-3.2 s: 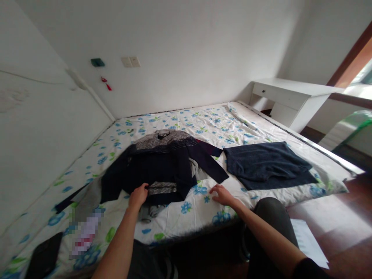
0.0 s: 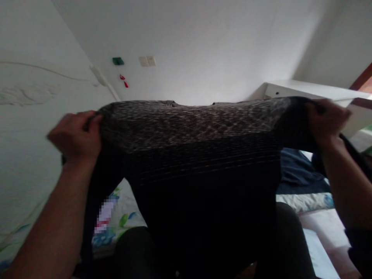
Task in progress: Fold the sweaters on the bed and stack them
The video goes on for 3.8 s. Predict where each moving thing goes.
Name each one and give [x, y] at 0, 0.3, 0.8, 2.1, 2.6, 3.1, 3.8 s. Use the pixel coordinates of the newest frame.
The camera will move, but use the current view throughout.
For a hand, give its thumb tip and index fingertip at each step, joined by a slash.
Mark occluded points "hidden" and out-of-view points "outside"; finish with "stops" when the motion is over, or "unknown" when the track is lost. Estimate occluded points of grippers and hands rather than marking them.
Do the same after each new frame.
left hand: [102, 118]/[91, 113] [160, 152]/[160, 148] [174, 195]/[171, 194] [170, 190]/[163, 193] [165, 186]/[160, 182] [140, 196]/[140, 195] unknown
right hand: [308, 106]/[309, 101] [256, 143]/[254, 138] [240, 190]/[247, 185] [324, 152]/[322, 152] [284, 164]/[288, 164] [251, 160]/[254, 160] [251, 162]/[252, 161]

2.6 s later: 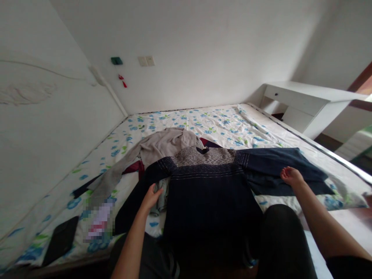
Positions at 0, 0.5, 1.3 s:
left hand: [164, 189]/[159, 185] [138, 200]/[138, 199] unknown
right hand: [285, 167]/[289, 167] [252, 162]/[254, 163] [251, 165]/[253, 164]

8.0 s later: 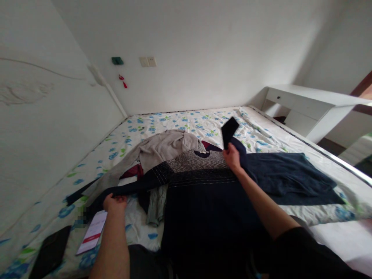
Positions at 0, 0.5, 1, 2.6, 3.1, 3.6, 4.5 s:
navy sweater with speckled grey yoke: [208, 200] [205, 202] [207, 201] [208, 200] [207, 199] [202, 192] [201, 193]
left hand: [118, 186]/[113, 191] [137, 163]/[133, 159] [175, 179]/[177, 171] [178, 163]/[174, 164] [181, 162]/[177, 163] [169, 156]/[163, 154] [165, 196]/[160, 198]
right hand: [224, 151]/[224, 144] [227, 189]/[222, 187] [238, 178]/[235, 175] [227, 161]/[227, 158] [228, 161]/[228, 158] [224, 153]/[226, 149] [244, 200]/[246, 197]

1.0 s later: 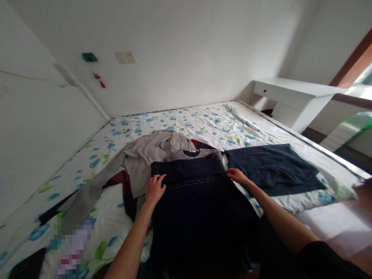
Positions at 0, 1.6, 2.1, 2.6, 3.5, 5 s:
navy sweater with speckled grey yoke: [199, 203] [200, 201] [198, 201] [194, 194] [192, 195] [190, 178]
left hand: [163, 184]/[165, 175] [166, 167]/[162, 167] [169, 165]/[165, 167] [156, 160]/[149, 159] [153, 204]/[148, 206] [148, 167]/[147, 165]
right hand: [228, 176]/[226, 173] [217, 159]/[218, 156] [219, 159]/[219, 156] [213, 151]/[215, 147] [235, 197]/[237, 194] [225, 157]/[226, 154]

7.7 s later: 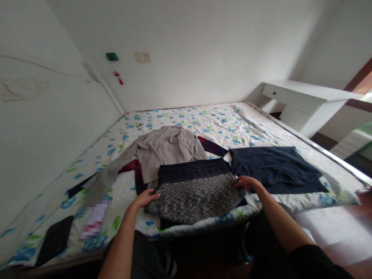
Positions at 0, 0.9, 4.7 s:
navy sweater with speckled grey yoke: [196, 192] [196, 194] [275, 171]
left hand: [161, 196]/[156, 193] [166, 172]/[163, 169] [149, 178]/[147, 177]
right hand: [235, 188]/[236, 185] [222, 163]/[224, 155] [230, 199]/[225, 195]

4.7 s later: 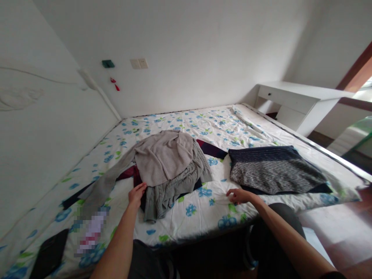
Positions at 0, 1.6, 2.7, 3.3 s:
light grey ribbed sweater: [163, 157] [194, 207] [203, 219] [183, 194]
left hand: [148, 184]/[146, 184] [175, 189]/[170, 179] outside/[221, 262] [93, 189]/[99, 183]

